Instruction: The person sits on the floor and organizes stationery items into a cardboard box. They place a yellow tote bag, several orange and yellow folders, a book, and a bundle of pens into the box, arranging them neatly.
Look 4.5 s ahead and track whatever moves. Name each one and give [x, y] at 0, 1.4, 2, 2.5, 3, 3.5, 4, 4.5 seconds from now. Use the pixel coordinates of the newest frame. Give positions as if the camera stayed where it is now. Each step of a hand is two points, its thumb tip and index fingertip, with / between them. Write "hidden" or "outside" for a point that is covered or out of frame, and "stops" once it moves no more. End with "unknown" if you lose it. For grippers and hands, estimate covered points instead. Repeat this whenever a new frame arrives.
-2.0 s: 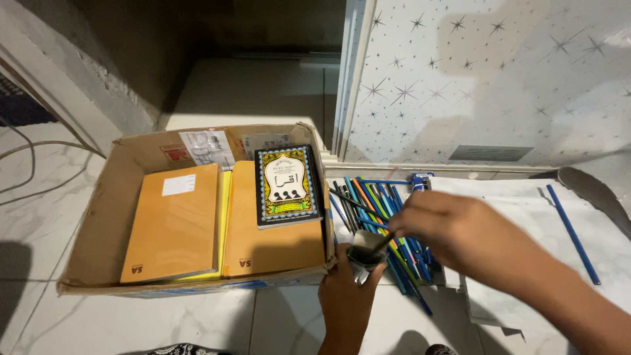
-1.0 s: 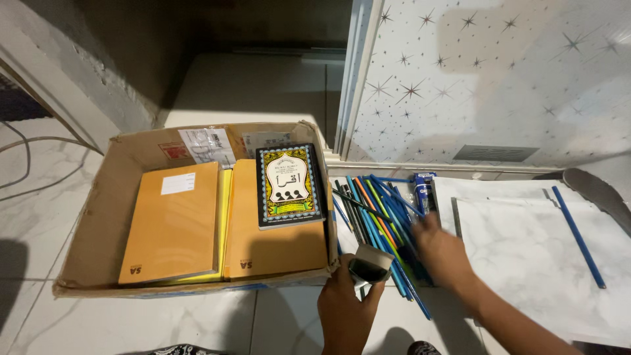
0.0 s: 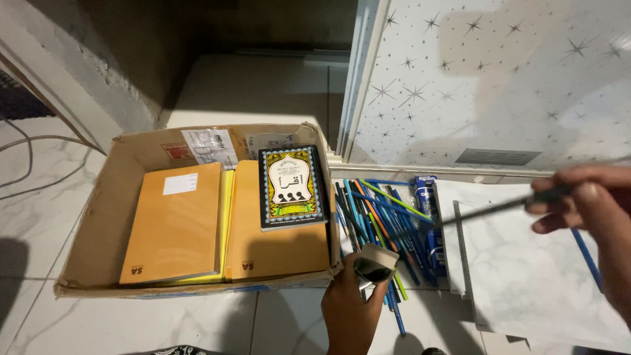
small open pencil box: [374, 266] [372, 282] [371, 282] [371, 280] [375, 272] stops
pile of colored pencils: [383, 225] [384, 223] [386, 228] [394, 227] stops
dark green pencil: hidden hidden hidden [355, 221] [355, 221] [355, 221] [361, 217] [419, 241]
left hand: [388, 277]/[359, 256] [385, 290]/[357, 265] [383, 291]/[357, 266] [382, 291]/[353, 264] [387, 282]/[359, 262] [387, 289]/[364, 266] [384, 288]/[356, 261] [388, 282]/[363, 262]
right hand: [572, 185]/[549, 177] [382, 228]/[382, 224] [366, 226]/[376, 218] [373, 219]/[376, 220] [448, 250]/[434, 246] [385, 206]/[379, 206] [362, 205]/[365, 201] [416, 254]/[413, 241]

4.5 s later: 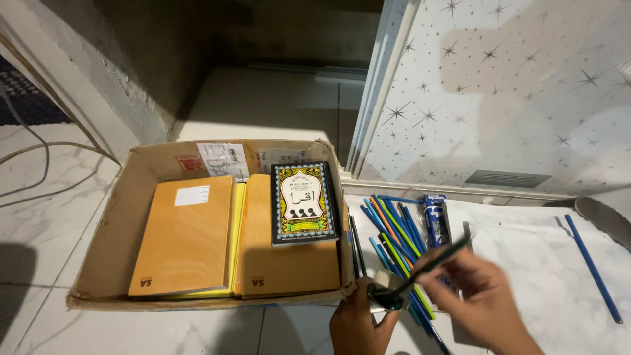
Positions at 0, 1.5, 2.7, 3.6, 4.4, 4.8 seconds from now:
small open pencil box: [385, 298] [380, 295] [398, 319] [385, 308] [389, 294] [394, 316]
dark green pencil: [358, 247] [358, 247] [358, 247] [379, 236] [525, 223] hidden
left hand: [398, 303]/[373, 282] [392, 311]/[367, 283] [406, 328]/[382, 298] [397, 318]/[374, 291] [398, 309]/[374, 283] [399, 323]/[378, 294]
right hand: [429, 277]/[426, 263] [399, 298]/[394, 293] [358, 247]/[368, 242] [376, 246]/[380, 239] [463, 240]/[458, 230] [421, 250]/[408, 243]

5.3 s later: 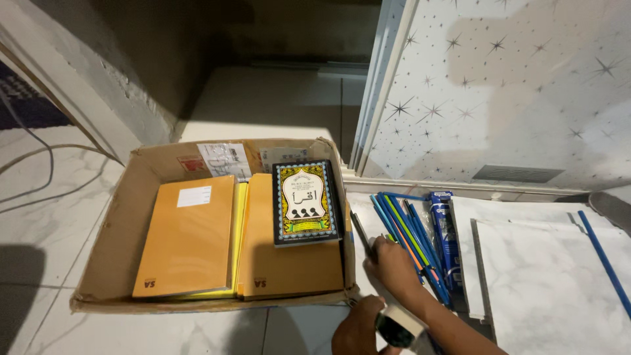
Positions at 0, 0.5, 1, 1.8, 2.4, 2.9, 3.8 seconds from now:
small open pencil box: [398, 327] [392, 302] [389, 304] [393, 302] [393, 302] [386, 303] [388, 301]
dark green pencil: [377, 261] [531, 262] hidden hidden hidden hidden hidden
dark green pencil: [368, 253] [368, 253] [368, 253] [487, 235] hidden hidden hidden
left hand: [399, 334]/[377, 303] [402, 316]/[378, 291] [400, 316]/[376, 291] [405, 313]/[377, 286] [400, 318]/[377, 288] [397, 319]/[375, 282] [402, 315]/[374, 285]
right hand: [370, 255]/[379, 254] [592, 233]/[577, 240] [402, 226]/[386, 234] [441, 264]/[425, 247] [411, 281]/[408, 256] [436, 289]/[415, 269] [459, 232]/[458, 231]

